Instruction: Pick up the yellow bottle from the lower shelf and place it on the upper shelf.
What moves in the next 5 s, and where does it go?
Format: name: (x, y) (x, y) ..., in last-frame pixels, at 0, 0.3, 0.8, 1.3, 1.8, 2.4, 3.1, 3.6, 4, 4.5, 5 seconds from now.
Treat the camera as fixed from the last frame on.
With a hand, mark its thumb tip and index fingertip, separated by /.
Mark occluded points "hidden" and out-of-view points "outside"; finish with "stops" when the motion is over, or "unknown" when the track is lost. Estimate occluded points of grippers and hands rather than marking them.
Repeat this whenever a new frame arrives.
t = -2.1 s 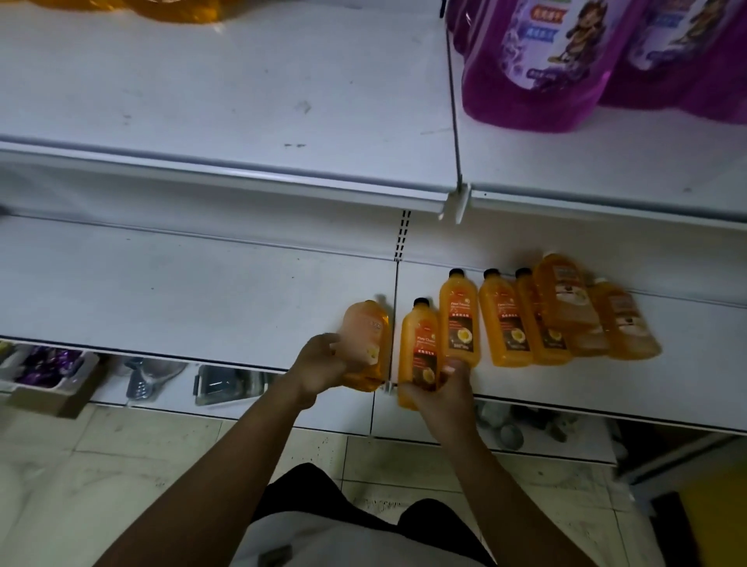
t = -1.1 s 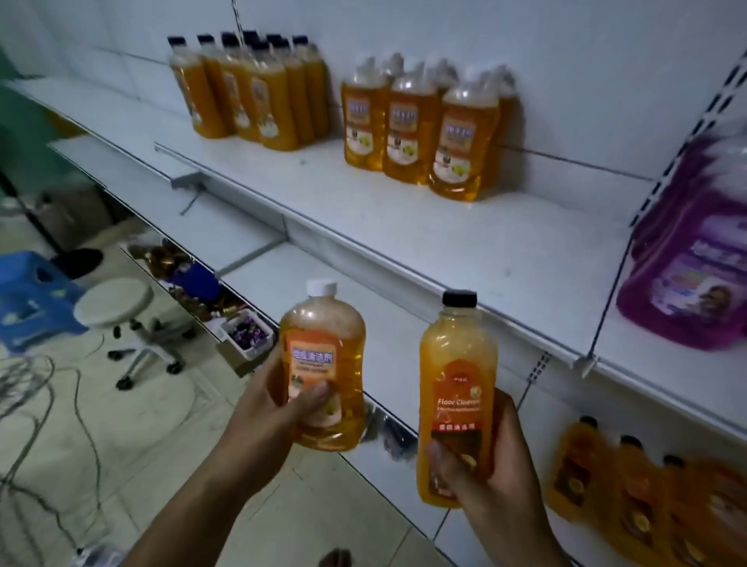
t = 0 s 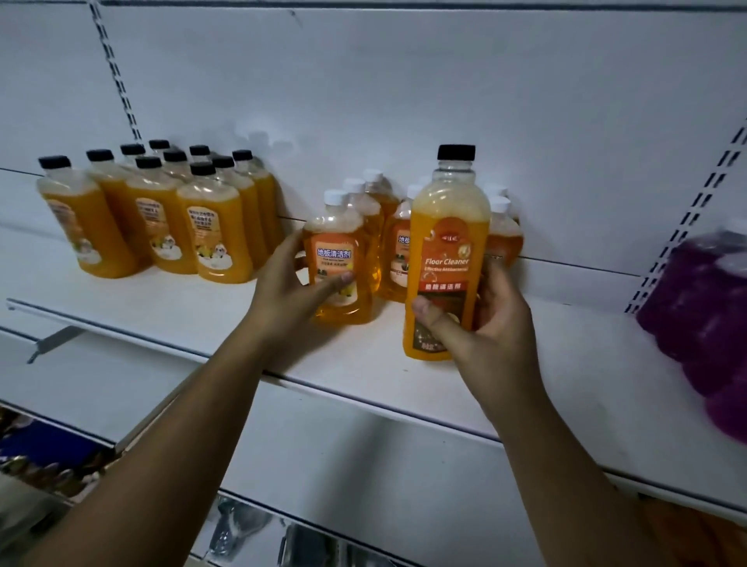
tall yellow bottle with black cap: (447, 257) (454, 264) (472, 272) (720, 370) outside hidden outside outside outside outside outside
left hand: (351, 271)/(323, 228) (351, 263)/(331, 220) (346, 273)/(299, 215) (602, 431)/(563, 335) outside outside outside outside outside outside outside
right hand: (415, 298)/(454, 251) (420, 297)/(454, 253) (437, 311)/(470, 268) outside unknown

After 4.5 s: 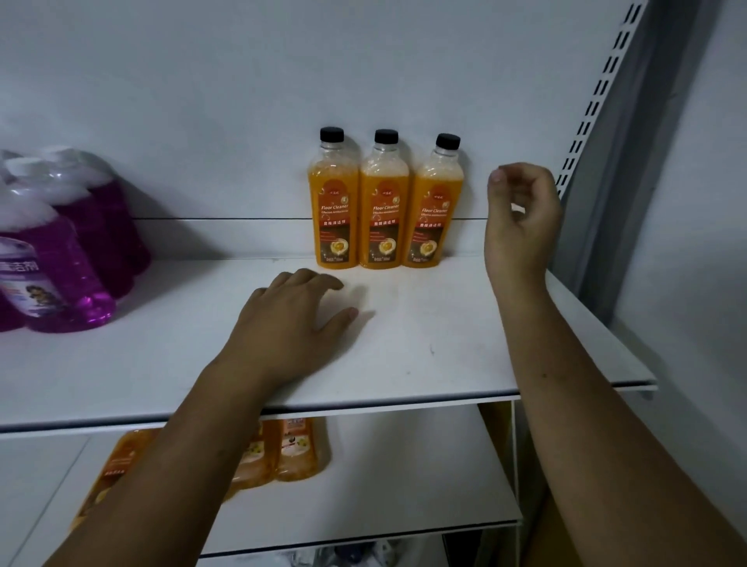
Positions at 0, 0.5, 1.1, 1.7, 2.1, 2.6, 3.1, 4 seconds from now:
wide yellow bottle with white cap: hidden hidden (220, 427) (210, 475) (180, 559) outside hidden hidden
wide yellow bottle with white cap: (296, 447) (296, 447) (296, 447) (307, 486) (298, 505) outside outside outside
left hand: (360, 307)/(345, 279) (241, 418)/(238, 369) (234, 445)/(207, 426) (229, 474)/(207, 448) outside/(182, 542) outside unknown
right hand: (499, 174)/(501, 174) (365, 435)/(363, 410) (288, 457)/(310, 436) (301, 506)/(305, 497) outside/(290, 521) outside/(133, 563) unknown

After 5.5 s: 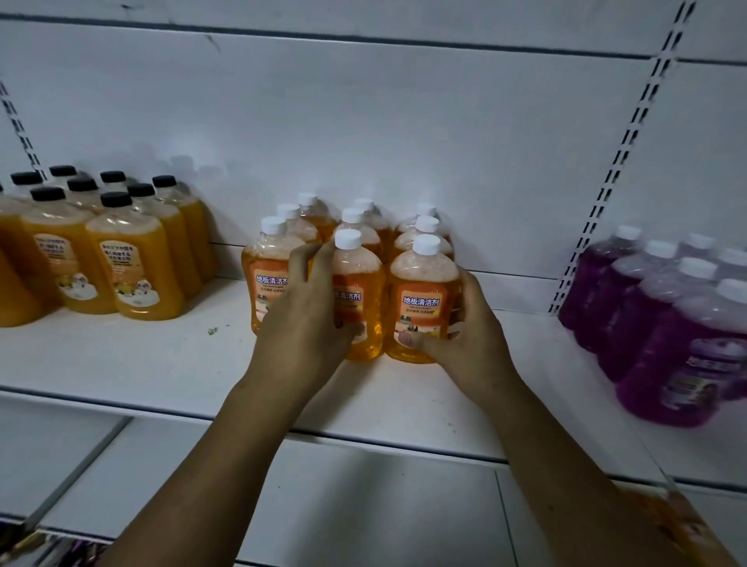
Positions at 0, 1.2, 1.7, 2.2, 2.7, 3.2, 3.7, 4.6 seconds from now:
tall yellow bottle with black cap: (573, 535) (573, 535) (573, 535) (573, 535) (579, 540) outside outside outside
tall yellow bottle with black cap: (616, 527) (616, 527) (616, 527) (616, 527) (620, 539) outside outside hidden
wide yellow bottle with white cap: (423, 300) (410, 287) (410, 287) hidden hidden hidden hidden hidden
left hand: (364, 321)/(333, 233) (491, 436)/(475, 363) outside outside/(603, 556) outside/(586, 556) outside outside outside
right hand: (399, 327)/(442, 265) (535, 445)/(561, 393) outside outside outside outside outside unknown

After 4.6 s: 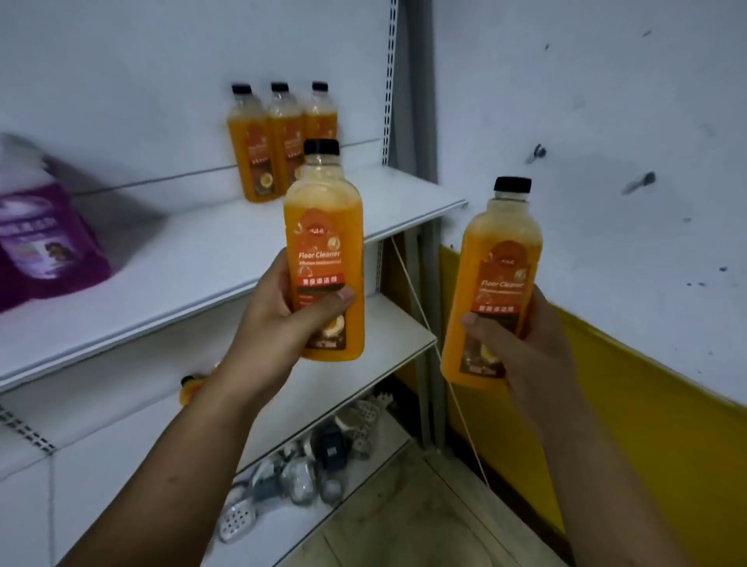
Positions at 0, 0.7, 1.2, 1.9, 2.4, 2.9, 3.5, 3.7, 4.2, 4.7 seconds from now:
tall yellow bottle with black cap: (324, 254) (277, 145) (257, 166) (249, 164) (256, 171) stops
tall yellow bottle with black cap: (494, 286) (381, 143) (305, 136) (297, 144) (303, 176) stops
tall yellow bottle with black cap: (193, 389) (193, 389) (193, 389) (193, 389) (193, 389) (193, 389) (193, 389) (206, 400) (231, 422) (261, 413)
wide yellow bottle with white cap: (238, 382) (238, 382) (238, 382) (238, 382) (238, 382) (238, 382) (238, 382) (236, 380) (260, 402) (298, 370)
left hand: (354, 293)/(329, 247) (316, 135)/(280, 113) (290, 159)/(254, 126) (279, 160)/(236, 115) (280, 148)/(226, 104) (290, 225)/(247, 206) (228, 386)/(194, 398) (217, 398)/(188, 413) (249, 413)/(238, 431) (303, 423)/(245, 413)
right hand: (459, 315)/(477, 281) (376, 138)/(384, 122) (302, 135)/(312, 103) (299, 142)/(307, 114) (307, 133)/(323, 105) (320, 212)/(301, 183) (249, 367)/(248, 347) (234, 390)/(246, 366) (262, 417)/(259, 410) (323, 386)/(296, 366)

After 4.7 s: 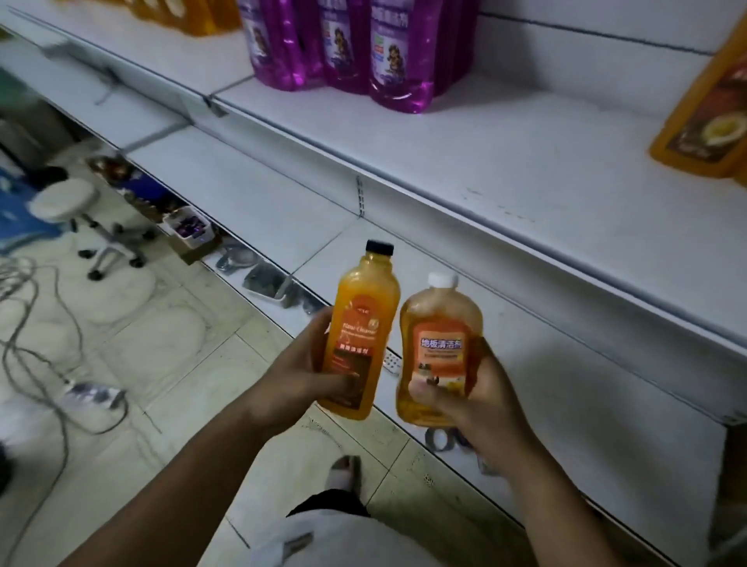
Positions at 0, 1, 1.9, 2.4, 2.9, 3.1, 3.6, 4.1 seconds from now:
tall yellow bottle with black cap: (358, 333) outside outside hidden hidden hidden hidden hidden
wide yellow bottle with white cap: (439, 351) hidden hidden outside (392, 101) (140, 76) outside outside

